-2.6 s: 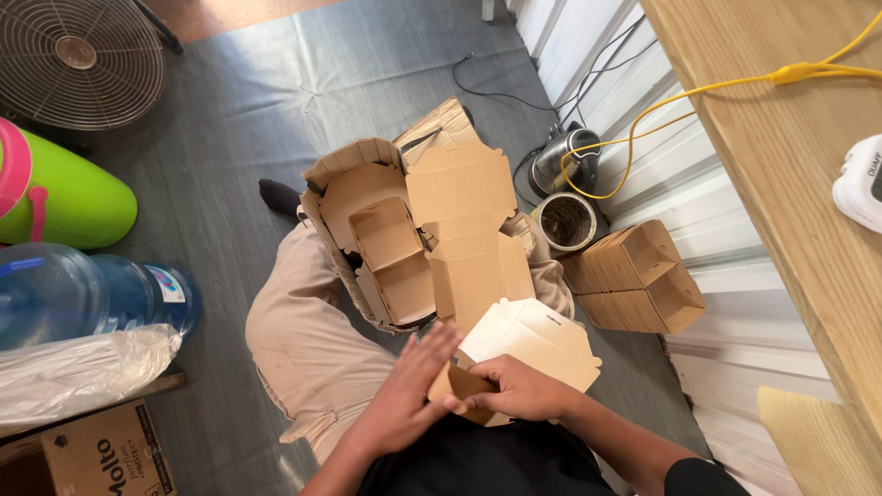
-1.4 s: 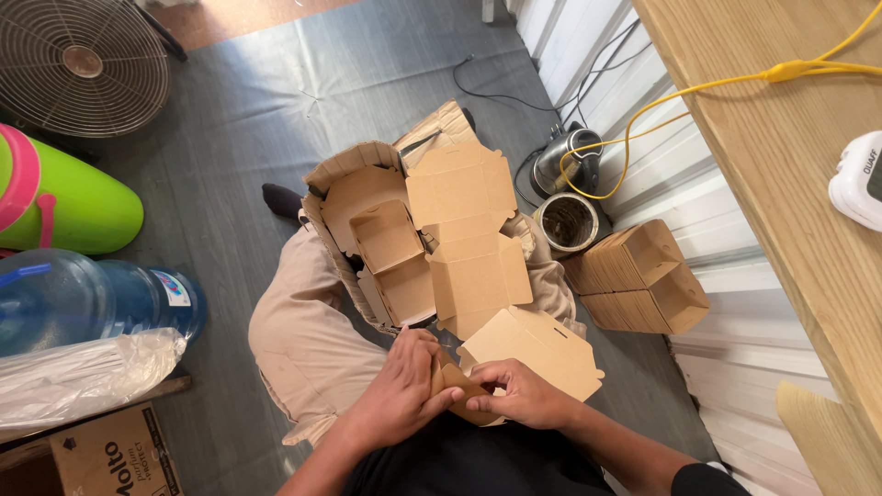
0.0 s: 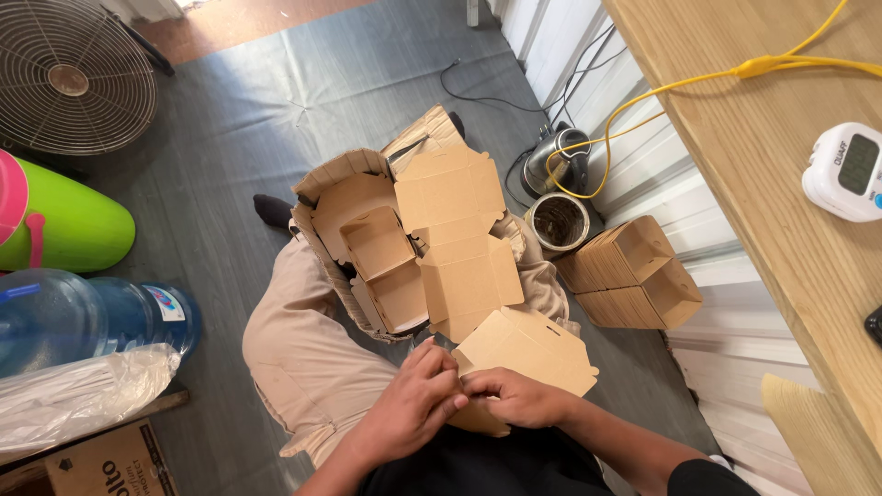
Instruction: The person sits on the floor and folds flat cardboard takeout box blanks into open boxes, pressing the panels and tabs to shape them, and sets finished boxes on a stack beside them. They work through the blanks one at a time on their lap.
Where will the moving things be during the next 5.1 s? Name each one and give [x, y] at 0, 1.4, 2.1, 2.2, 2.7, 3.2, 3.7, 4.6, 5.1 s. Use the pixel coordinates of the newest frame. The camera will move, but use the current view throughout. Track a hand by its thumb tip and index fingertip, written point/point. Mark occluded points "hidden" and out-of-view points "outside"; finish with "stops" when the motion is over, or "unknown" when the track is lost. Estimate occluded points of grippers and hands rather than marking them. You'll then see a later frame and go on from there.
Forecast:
brown cardboard takeout box: [504, 366] [475, 346] [475, 319] [479, 320] [476, 309] [463, 329] [462, 331] [453, 333] [423, 329]
left hand: [464, 401]/[454, 394] [471, 397]/[462, 368] [452, 365]/[431, 369] [447, 362]/[430, 366] [465, 363]/[444, 364] [458, 395]/[402, 287] [470, 381]/[423, 292] [470, 401]/[422, 306] [422, 379]/[360, 290]
right hand: [471, 401]/[462, 407] [483, 373]/[472, 361] [481, 371]/[472, 351] [483, 370]/[476, 351] [489, 360]/[478, 340] [480, 380]/[463, 365] [484, 369]/[466, 349] [470, 374]/[458, 367] [456, 447]/[435, 375]

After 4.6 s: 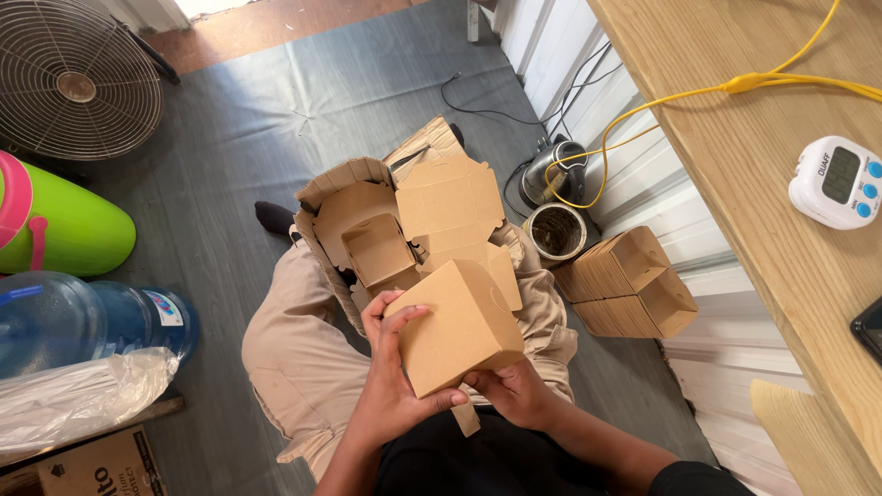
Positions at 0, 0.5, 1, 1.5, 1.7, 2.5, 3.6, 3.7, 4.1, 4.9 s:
brown cardboard takeout box: [453, 336] [424, 332] [447, 305] [406, 329] [391, 338] [417, 332] [449, 327] [456, 311] [439, 311] [487, 300]
left hand: [470, 402]/[424, 309] [423, 379]/[364, 293] [445, 362]/[407, 309] [406, 365]/[407, 346] [389, 355]/[395, 341] [402, 353]/[412, 345] [424, 346]/[416, 333] [437, 378]/[423, 322] [381, 355]/[385, 314] [435, 384]/[433, 363]
right hand: [469, 378]/[457, 370] [456, 450]/[435, 379] [458, 368]/[450, 354] [478, 362]/[477, 338] [517, 306]/[494, 293] [479, 344]/[449, 337] [470, 327]/[460, 340] [482, 320]/[463, 324] [462, 330]/[459, 363] [472, 334]/[463, 313]

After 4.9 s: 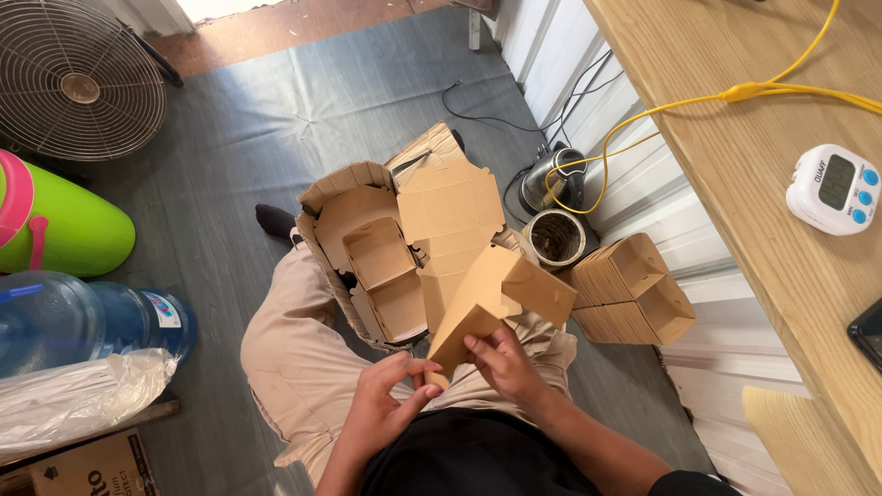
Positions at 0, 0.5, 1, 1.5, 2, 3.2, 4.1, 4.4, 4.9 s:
brown cardboard takeout box: [488, 303] [475, 297] [483, 302] [478, 301] [486, 308] [485, 306] [474, 355] [475, 331] [446, 361]
left hand: [436, 386]/[434, 365] [430, 357]/[417, 359] [426, 355]/[413, 356] [430, 354]/[418, 361] [432, 353]/[421, 364] [434, 366]/[420, 367] [404, 437]/[421, 364] [432, 407]/[436, 356] [444, 391]/[427, 354]
right hand: [472, 337]/[464, 317] [460, 345]/[448, 331] [460, 346]/[449, 328] [462, 347]/[450, 333] [461, 352]/[452, 334] [470, 351]/[453, 338] [455, 368]/[431, 361] [459, 383]/[445, 352] [456, 416]/[435, 390]

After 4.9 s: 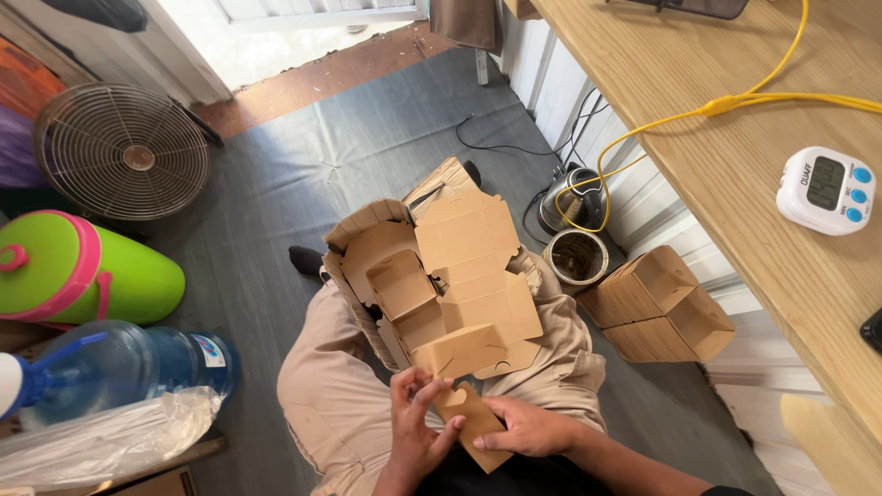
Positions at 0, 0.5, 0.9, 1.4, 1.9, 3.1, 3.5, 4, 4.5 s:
brown cardboard takeout box: [466, 386] [467, 401] [480, 395] [487, 387] [488, 386] [494, 402] [497, 400] [488, 374] [489, 395]
left hand: [465, 415]/[446, 380] [453, 452]/[460, 431] [467, 451]/[471, 427] [466, 435]/[468, 419] [473, 433]/[473, 409] [486, 440]/[476, 390] [488, 426]/[470, 372] [497, 432]/[435, 347] [461, 441]/[456, 345]
right hand: [480, 441]/[459, 416] [474, 431]/[459, 430] [485, 421]/[471, 425] [488, 412]/[475, 406] [487, 411]/[471, 408] [489, 432]/[496, 443] [491, 424]/[496, 432] [512, 368]/[469, 366] [480, 379]/[492, 361]

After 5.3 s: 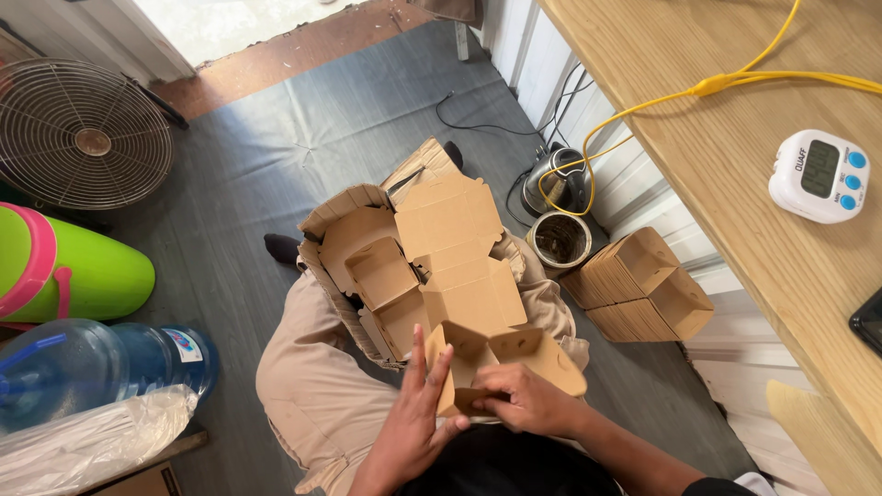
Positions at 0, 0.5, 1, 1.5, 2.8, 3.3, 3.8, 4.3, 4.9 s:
brown cardboard takeout box: [499, 365] [509, 391] [513, 396] [510, 397] [513, 395] [510, 394] [508, 395] [474, 353] [461, 328]
left hand: [468, 415]/[447, 346] [458, 419]/[457, 394] [462, 425]/[444, 388] [457, 421]/[443, 388] [471, 427]/[454, 394] [471, 420]/[449, 386] [457, 433]/[448, 391] [469, 405]/[450, 369] [446, 375]/[432, 374]
right hand: [477, 409]/[474, 404] [467, 418]/[473, 416] [473, 419]/[467, 418] [471, 414]/[462, 415] [469, 418]/[484, 417] [470, 413]/[480, 415] [465, 413]/[478, 415] [487, 349]/[472, 351] [474, 364]/[469, 353]

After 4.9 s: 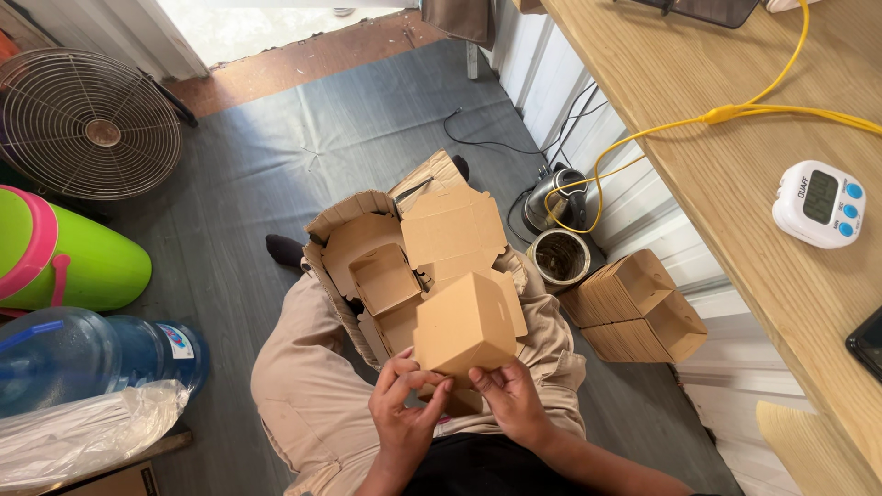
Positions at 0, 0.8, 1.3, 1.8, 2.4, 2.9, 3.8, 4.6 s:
brown cardboard takeout box: [466, 335] [469, 341] [461, 362] [467, 366] [469, 365] [466, 356] [404, 314] [370, 309]
left hand: [450, 380]/[436, 377] [454, 390]/[430, 357] [455, 395]/[420, 321] [471, 405]/[435, 335] [475, 399]/[435, 336] [463, 395]/[430, 329] [373, 349]/[372, 335] [413, 344]/[391, 315]
right hand: [476, 372]/[471, 361] [483, 378]/[474, 367] [478, 384]/[463, 371] [493, 388]/[479, 372] [492, 386]/[480, 374] [499, 391]/[480, 382] [428, 317]/[438, 274] [421, 332]/[424, 303]

